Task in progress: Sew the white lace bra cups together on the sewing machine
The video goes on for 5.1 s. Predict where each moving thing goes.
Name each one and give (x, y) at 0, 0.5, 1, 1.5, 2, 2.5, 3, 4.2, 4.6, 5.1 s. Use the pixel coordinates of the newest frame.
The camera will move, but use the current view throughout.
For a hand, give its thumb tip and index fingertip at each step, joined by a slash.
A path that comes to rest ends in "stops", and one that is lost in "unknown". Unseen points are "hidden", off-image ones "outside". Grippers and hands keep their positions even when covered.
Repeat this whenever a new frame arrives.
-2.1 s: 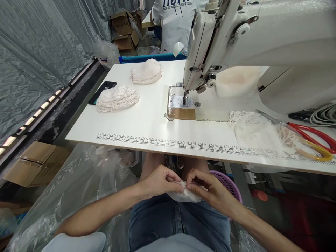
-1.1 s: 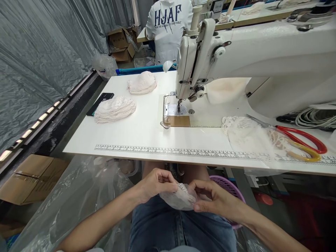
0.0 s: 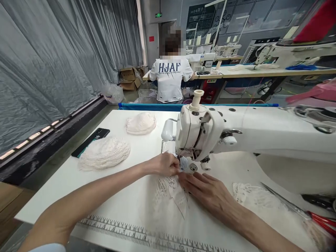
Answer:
white lace bra cup: (168, 200) (170, 179) (170, 169) (170, 160) (171, 159) (168, 154) (145, 178) outside outside outside
left hand: (177, 172)/(177, 175) (174, 157)/(170, 160) unknown
right hand: (194, 184)/(179, 180) (196, 186)/(179, 180) (186, 188)/(178, 178) (187, 190)/(180, 183) (187, 190)/(182, 182) (187, 189)/(181, 176) (187, 186)/(184, 175) (252, 248)/(241, 226) outside outside

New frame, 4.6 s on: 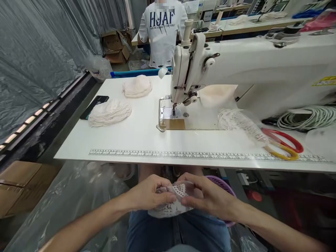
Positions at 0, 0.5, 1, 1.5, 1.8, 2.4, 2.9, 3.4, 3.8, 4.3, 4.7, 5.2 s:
white lace bra cup: (171, 202) (173, 202) (166, 187) (153, 128) (155, 124) (150, 119) (152, 116) (154, 112) (156, 106) (158, 104) (157, 102) (152, 108)
left hand: (177, 197)/(171, 202) (174, 204)/(173, 194) (161, 176)/(159, 179) (166, 116)/(165, 116) (166, 111)/(164, 112) (173, 120)/(169, 120) (172, 118)/(171, 117) (174, 115)/(174, 115) (174, 110)/(172, 116) (174, 114)/(176, 117) (172, 110)/(176, 113) (164, 113)/(169, 110)
right hand: (180, 199)/(177, 190) (178, 192)/(186, 201) (177, 179)/(194, 190) (184, 117)/(179, 118) (180, 123)/(170, 122) (183, 120)/(173, 120) (183, 121)/(175, 122) (183, 121)/(175, 123) (186, 119)/(176, 120) (181, 120)/(175, 121) (180, 118)/(176, 118) (175, 128)/(179, 127)

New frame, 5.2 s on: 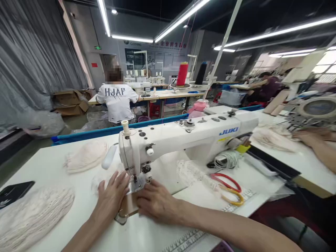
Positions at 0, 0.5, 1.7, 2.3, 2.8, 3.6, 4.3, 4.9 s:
white lace bra cup: (107, 182) (149, 231) outside outside outside outside outside (135, 228)
white lace and mesh pieces: (197, 178) (191, 175) (189, 186) stops
left hand: (124, 183)/(130, 176) outside (127, 244)/(137, 227) outside/(125, 237) outside outside outside (135, 193)/(136, 194)
right hand: (137, 211)/(142, 206) (190, 174)/(188, 178) outside/(137, 229) outside outside outside outside (140, 201)/(136, 201)

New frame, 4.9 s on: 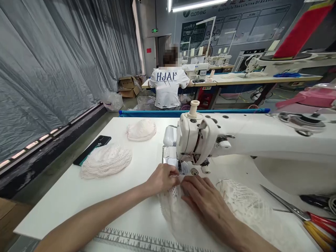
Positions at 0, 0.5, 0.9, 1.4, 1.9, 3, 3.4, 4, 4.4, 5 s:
white lace bra cup: (177, 210) (179, 202) (181, 182) (184, 179) (183, 176) (181, 177) (181, 176) (181, 175) (176, 165) (174, 162)
left hand: (180, 180)/(180, 180) (177, 181)/(178, 182) (178, 172)/(176, 171) (187, 209)/(180, 196) (188, 203)/(181, 191) (175, 190)/(175, 198) (176, 191)/(178, 195) (183, 199)/(182, 193) (180, 179)/(180, 173) (178, 177)/(180, 173)
right hand: (186, 190)/(181, 188) (186, 186)/(182, 186) (191, 174)/(183, 168) (189, 223)/(185, 194) (194, 195)/(186, 197) (191, 198)/(184, 203) (191, 200)/(184, 203) (185, 216)/(186, 191) (184, 195)/(183, 171) (184, 196)/(181, 173)

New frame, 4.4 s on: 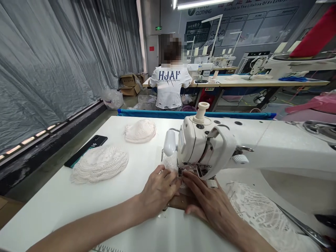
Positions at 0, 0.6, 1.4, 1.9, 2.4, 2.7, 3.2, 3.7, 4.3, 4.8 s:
white lace bra cup: (176, 172) (173, 169) (175, 164) (157, 187) (137, 240) (142, 231) (145, 230) (144, 231) (151, 217) (159, 174)
left hand: (179, 188)/(180, 181) (177, 186)/(180, 182) (175, 180)/(179, 179) (151, 220)/(156, 228) (174, 207)/(188, 204) (166, 189)/(167, 185) (164, 184)/(169, 182) (165, 185)/(169, 183) (165, 196)/(170, 199) (170, 170)/(169, 178)
right hand: (183, 209)/(183, 179) (183, 209)/(181, 181) (187, 201)/(186, 185) (184, 207)/(178, 201) (193, 229)/(180, 227) (190, 214)/(179, 214) (185, 207)/(176, 207) (185, 207)/(177, 208) (189, 208)/(177, 205) (182, 206)/(179, 187)

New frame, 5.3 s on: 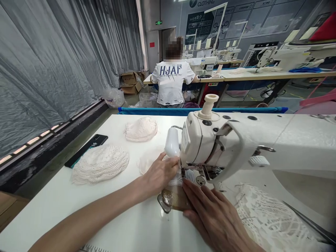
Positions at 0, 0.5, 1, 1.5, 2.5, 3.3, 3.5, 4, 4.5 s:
white lace bra cup: (158, 167) (157, 165) (156, 161) (156, 161) hidden outside outside outside outside
left hand: (175, 169)/(175, 178) (177, 187)/(186, 187) (177, 184)/(183, 180) (146, 174)/(149, 172) unknown
right hand: (185, 206)/(182, 185) (188, 207)/(182, 193) (188, 207)/(183, 188) (191, 201)/(183, 194) unknown

